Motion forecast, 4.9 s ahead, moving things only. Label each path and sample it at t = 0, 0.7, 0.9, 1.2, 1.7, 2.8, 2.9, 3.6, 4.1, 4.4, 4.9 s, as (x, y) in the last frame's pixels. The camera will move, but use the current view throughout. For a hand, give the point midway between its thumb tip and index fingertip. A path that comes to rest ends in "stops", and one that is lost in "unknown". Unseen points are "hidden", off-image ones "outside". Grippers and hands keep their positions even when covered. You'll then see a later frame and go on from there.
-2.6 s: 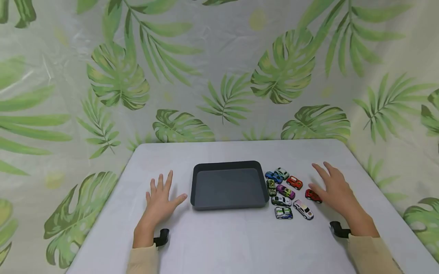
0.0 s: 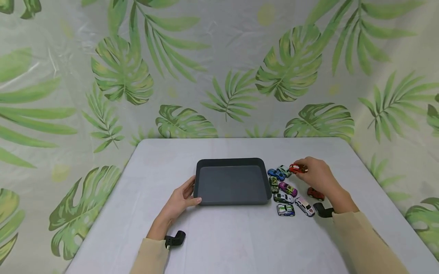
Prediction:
orange-red toy car with white patch: (297, 169) (273, 161) (265, 159) (250, 159) (233, 160) (210, 170) stops
right hand: (297, 169) (272, 161) (264, 160) (250, 160) (234, 161) (211, 170) (211, 171) (212, 173) (216, 166) (224, 162) (240, 159)

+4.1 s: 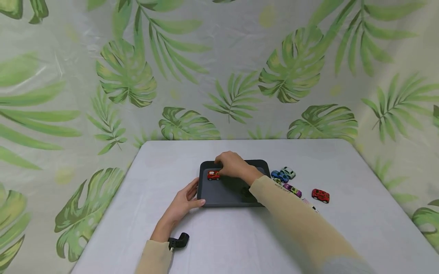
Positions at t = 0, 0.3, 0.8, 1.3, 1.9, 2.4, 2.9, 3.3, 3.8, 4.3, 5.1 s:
mint green toy car: (288, 172) (288, 172) (288, 172) (288, 172) (288, 172) (288, 172) (288, 172) (288, 171) (286, 167) (279, 163) (243, 167)
right hand: (219, 168) (227, 164) (244, 160) (264, 162) (279, 160) (286, 165) (286, 168) (288, 168) (288, 164) (280, 161) (244, 165)

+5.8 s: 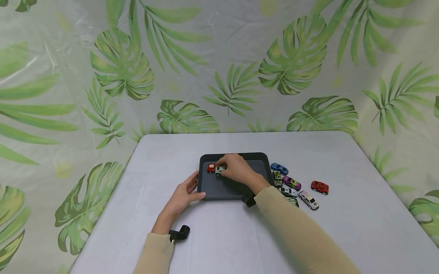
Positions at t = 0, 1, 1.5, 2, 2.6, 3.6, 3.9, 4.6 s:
mint green toy car: (221, 170) (212, 179) stops
right hand: (222, 168) (213, 176) (213, 177) (213, 177) (221, 167) (261, 162) (276, 162) (306, 172)

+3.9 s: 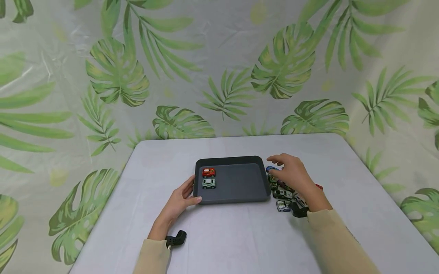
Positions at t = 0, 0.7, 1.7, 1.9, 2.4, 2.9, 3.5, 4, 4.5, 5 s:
red toy car with dark windows: (319, 187) (319, 187) (313, 186) (313, 186) (314, 186) (311, 183) (298, 173) (282, 169) (265, 168) (243, 177)
right hand: (271, 165) (300, 174) (310, 185) (310, 187) (311, 187) (309, 184) (296, 174) (281, 169) (263, 169) (241, 177)

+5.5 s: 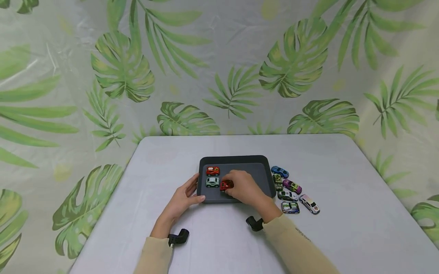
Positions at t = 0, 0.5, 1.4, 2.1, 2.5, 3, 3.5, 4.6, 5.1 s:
red toy car with dark windows: (228, 185) (215, 189) (211, 194) stops
blue toy car: (280, 172) (280, 172) (280, 172) (280, 172) (280, 172) (280, 172) (280, 172) (279, 171) (281, 163)
right hand: (226, 186) (215, 189) (213, 191) (220, 180) (239, 169) (267, 161) (283, 163) (282, 170) (284, 162)

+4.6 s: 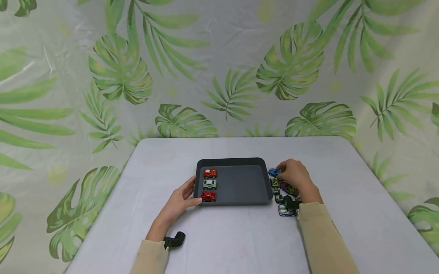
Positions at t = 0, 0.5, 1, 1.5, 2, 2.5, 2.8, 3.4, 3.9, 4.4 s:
blue toy car: (276, 173) (278, 165) (267, 160) (247, 164) (235, 167) (230, 169) (229, 170) (228, 174) stops
right hand: (279, 172) (281, 164) (269, 160) (250, 164) (238, 166) (233, 167) (232, 167) (233, 171) (234, 170) (249, 164)

